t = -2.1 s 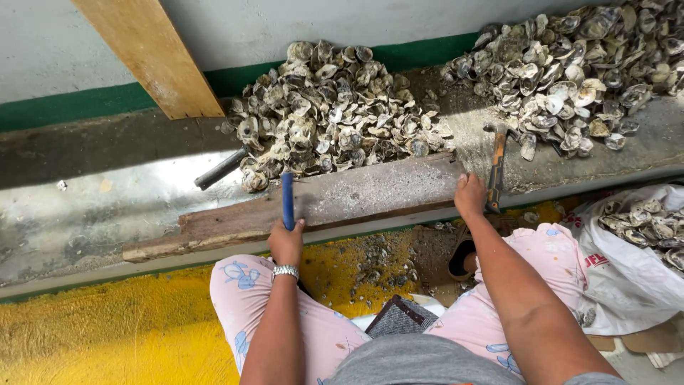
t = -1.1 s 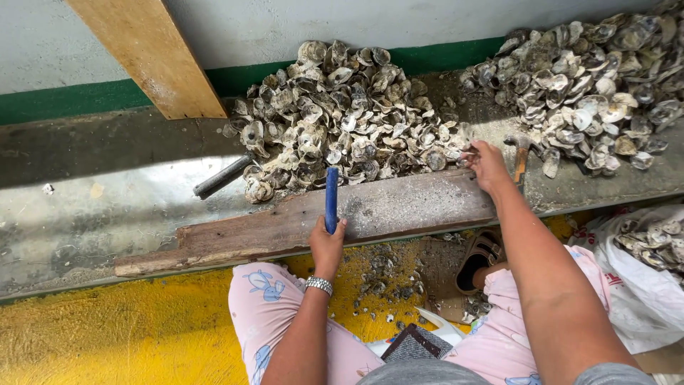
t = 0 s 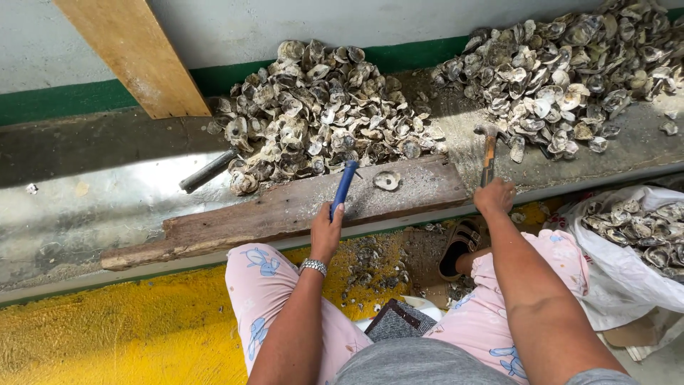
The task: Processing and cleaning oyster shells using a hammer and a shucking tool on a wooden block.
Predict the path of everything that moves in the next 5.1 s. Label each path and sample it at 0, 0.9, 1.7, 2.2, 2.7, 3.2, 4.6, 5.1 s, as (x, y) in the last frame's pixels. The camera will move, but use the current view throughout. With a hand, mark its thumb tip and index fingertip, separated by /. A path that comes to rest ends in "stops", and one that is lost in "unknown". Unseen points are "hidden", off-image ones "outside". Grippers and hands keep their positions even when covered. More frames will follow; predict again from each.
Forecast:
blue-handled punch tool: (343, 189) (366, 185) (363, 186) (365, 186) (372, 191) (359, 182) (285, 176) (289, 173)
claw hammer: (488, 160) (427, 189) (438, 163) (428, 170) (425, 164) stops
oyster shell: (387, 181) (387, 181) (387, 181) (387, 181) (404, 180) (399, 183) hidden hidden
left hand: (343, 204)/(335, 208) (359, 199)/(354, 203) (353, 199)/(350, 203) (357, 201)/(352, 202) (362, 206)/(355, 204) (352, 203)/(350, 201) (287, 188)/(302, 194) (298, 187)/(308, 193)
right hand: (478, 188)/(494, 181) (438, 234)/(443, 221) (432, 190)/(435, 194) (423, 182)/(439, 168) (401, 185)/(403, 191) (406, 182)/(408, 185) (423, 185)/(422, 184) (378, 140)/(380, 140)

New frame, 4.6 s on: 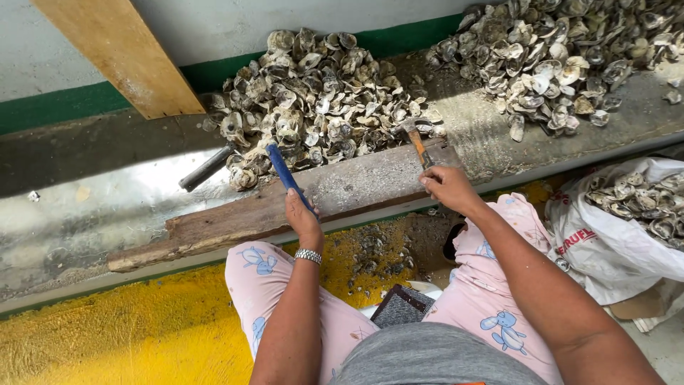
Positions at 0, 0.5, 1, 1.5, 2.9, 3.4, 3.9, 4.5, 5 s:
blue-handled punch tool: (286, 178) (291, 175) (298, 173) (300, 174) (340, 200) (343, 203) (343, 204) (360, 210) (379, 215)
claw hammer: (424, 158) (424, 158) (424, 158) (424, 158) (428, 162) (403, 198) (391, 209) (415, 178) (408, 184)
oyster shell: hidden hidden hidden (391, 116) (359, 193) (359, 193) (359, 193) (387, 191) (399, 179)
left hand: (289, 190)/(304, 194) (300, 188)/(310, 193) (307, 188)/(316, 198) (308, 189)/(316, 200) (332, 215)/(326, 220) (335, 220)/(329, 221) (337, 220)/(328, 223) (351, 225)/(340, 225) (364, 230)/(349, 219)
right hand: (424, 180)/(423, 179) (377, 137)/(379, 138) (366, 133)/(375, 126) (400, 112)/(399, 112) (422, 190)/(429, 177) (415, 222)/(419, 203) (407, 229)/(409, 209) (410, 181)/(421, 165) (405, 181)/(406, 183)

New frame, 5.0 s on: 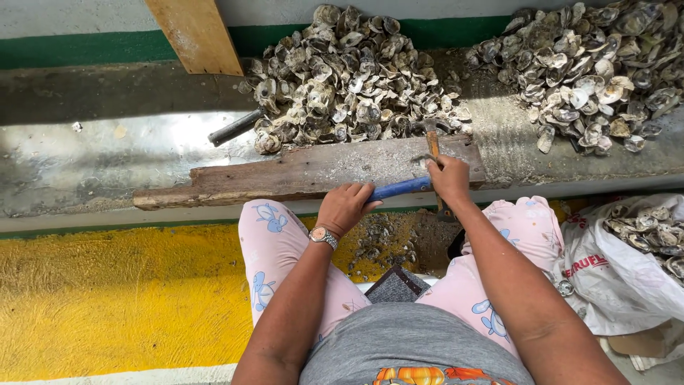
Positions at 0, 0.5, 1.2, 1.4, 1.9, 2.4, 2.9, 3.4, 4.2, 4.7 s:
blue-handled punch tool: (398, 189) (399, 187) (337, 143) (300, 135) (298, 139) (301, 137) (330, 143) (339, 145) (355, 172) (349, 171)
claw hammer: (435, 155) (435, 155) (435, 155) (435, 155) (435, 155) (435, 155) (435, 155) (435, 155) (438, 157) (399, 173)
oyster shell: hidden hidden hidden hidden hidden (370, 59) (364, 173) (372, 166) stops
left hand: (381, 202)/(367, 189) (383, 206)/(371, 191) (337, 160)/(334, 169) (305, 153)/(315, 165) (305, 155)/(317, 162) (307, 154)/(317, 163) (330, 158)/(332, 168) (337, 160)/(336, 168) (346, 184)/(339, 187) (342, 184)/(332, 187)
right hand: (429, 163)/(429, 166) (433, 165)/(440, 177) (543, 151)/(540, 151) (489, 149)/(489, 151) (393, 97)/(396, 92) (387, 84)/(395, 77) (386, 180)/(378, 175) (385, 166)/(382, 159) (435, 181)/(443, 183) (412, 210)/(419, 195)

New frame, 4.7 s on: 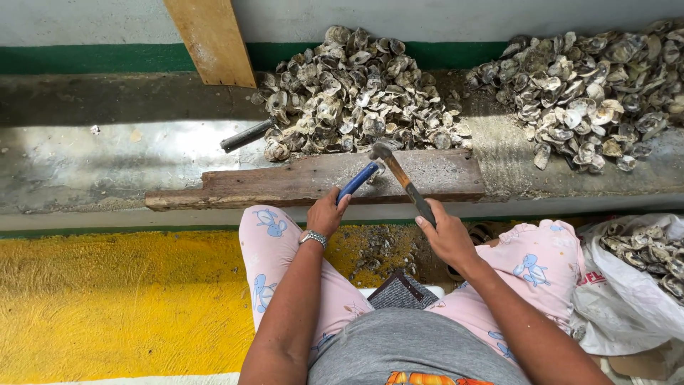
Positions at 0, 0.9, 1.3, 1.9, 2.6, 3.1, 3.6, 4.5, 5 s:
blue-handled punch tool: (356, 183) (367, 188) (380, 198) (325, 178) (330, 178) (331, 172) (308, 168) (298, 162) (349, 163)
claw hammer: (406, 184) (436, 167) (440, 169) (440, 169) (440, 169) (440, 169) (444, 170) stops
oyster shell: (375, 173) (388, 177) (411, 190) (409, 185) (413, 185) hidden hidden hidden hidden
oyster shell: hidden hidden hidden hidden hidden hidden hidden (336, 118) (395, 166)
left hand: (349, 195)/(339, 198) (357, 200)/(348, 202) (367, 209)/(354, 210) (343, 194)/(335, 202) (343, 199)/(334, 200) (343, 194)/(334, 198) (327, 182)/(322, 190) (320, 172)/(318, 178) (355, 184)/(348, 186)
right hand: (417, 220)/(424, 206) (432, 185)/(438, 189) (411, 189)/(420, 200) (417, 186)/(422, 199) (425, 188)/(423, 199) (608, 178)/(597, 179) (457, 181)/(453, 181) (338, 125)/(336, 123) (400, 164)/(404, 159)

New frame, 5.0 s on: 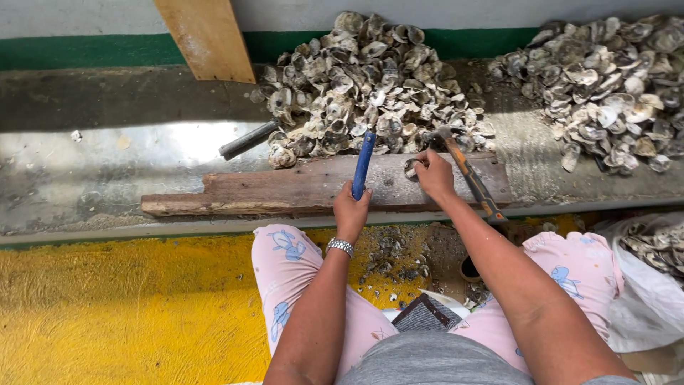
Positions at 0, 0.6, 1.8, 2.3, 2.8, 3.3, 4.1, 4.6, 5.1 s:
blue-handled punch tool: (362, 166) (395, 181) (395, 184) (402, 190) (405, 186) (378, 168) (287, 172) (286, 166) (313, 161)
oyster shell: (413, 168) (416, 171) (416, 171) (429, 180) (440, 187) hidden hidden hidden hidden
oyster shell: hidden hidden hidden hidden hidden hidden hidden (346, 124) (379, 157)
left hand: (369, 189)/(362, 191) (392, 202)/(381, 199) (388, 203)/(378, 204) (390, 211)/(384, 208) (395, 208)/(387, 209) (377, 189)/(372, 194) (314, 178)/(312, 177) (316, 176)/(316, 181) (334, 181)/(334, 183)
right hand: (415, 163)/(419, 157) (462, 194)/(474, 191) (455, 202)/(458, 208) (450, 177)/(466, 167) (442, 187)/(452, 194) (616, 178)/(604, 179) (352, 160)/(355, 163) (346, 130)/(346, 120) (384, 166)/(382, 160)

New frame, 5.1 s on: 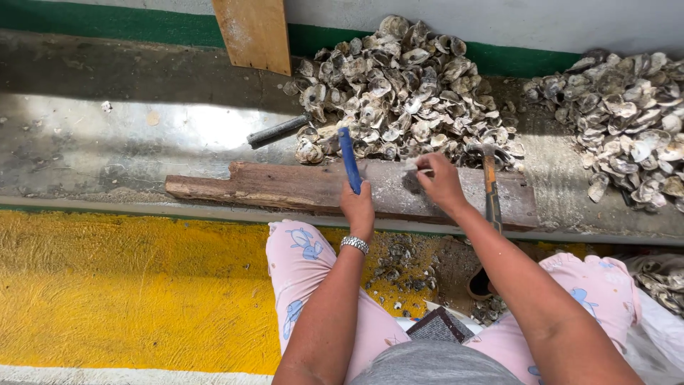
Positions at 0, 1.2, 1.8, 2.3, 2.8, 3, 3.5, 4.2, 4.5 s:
blue-handled punch tool: (349, 161) (373, 184) (373, 184) (373, 184) (373, 184) (373, 184) (373, 184) (368, 174) (396, 154)
claw hammer: (492, 189) (529, 190) (463, 197) (450, 196) (443, 197) (455, 186) (507, 199) (508, 235) (515, 248)
oyster shell: (413, 165) (422, 180) (420, 190) (421, 191) (417, 189) (420, 182) (428, 186) stops
left hand: (366, 183)/(365, 186) (412, 190)/(400, 187) (411, 180)/(404, 188) (413, 178)/(404, 186) (413, 178)/(404, 185) (414, 177)/(406, 183) (405, 184)/(395, 175) (362, 197)/(348, 185) (376, 176)/(365, 168)
right hand: (417, 174)/(416, 168) (513, 194)/(512, 193) (458, 204)/(457, 212) (444, 203)/(446, 212) (446, 202)/(446, 207) (451, 196)/(449, 202) (500, 207)/(507, 194) (501, 231)/(509, 212) (505, 245)/(513, 226)

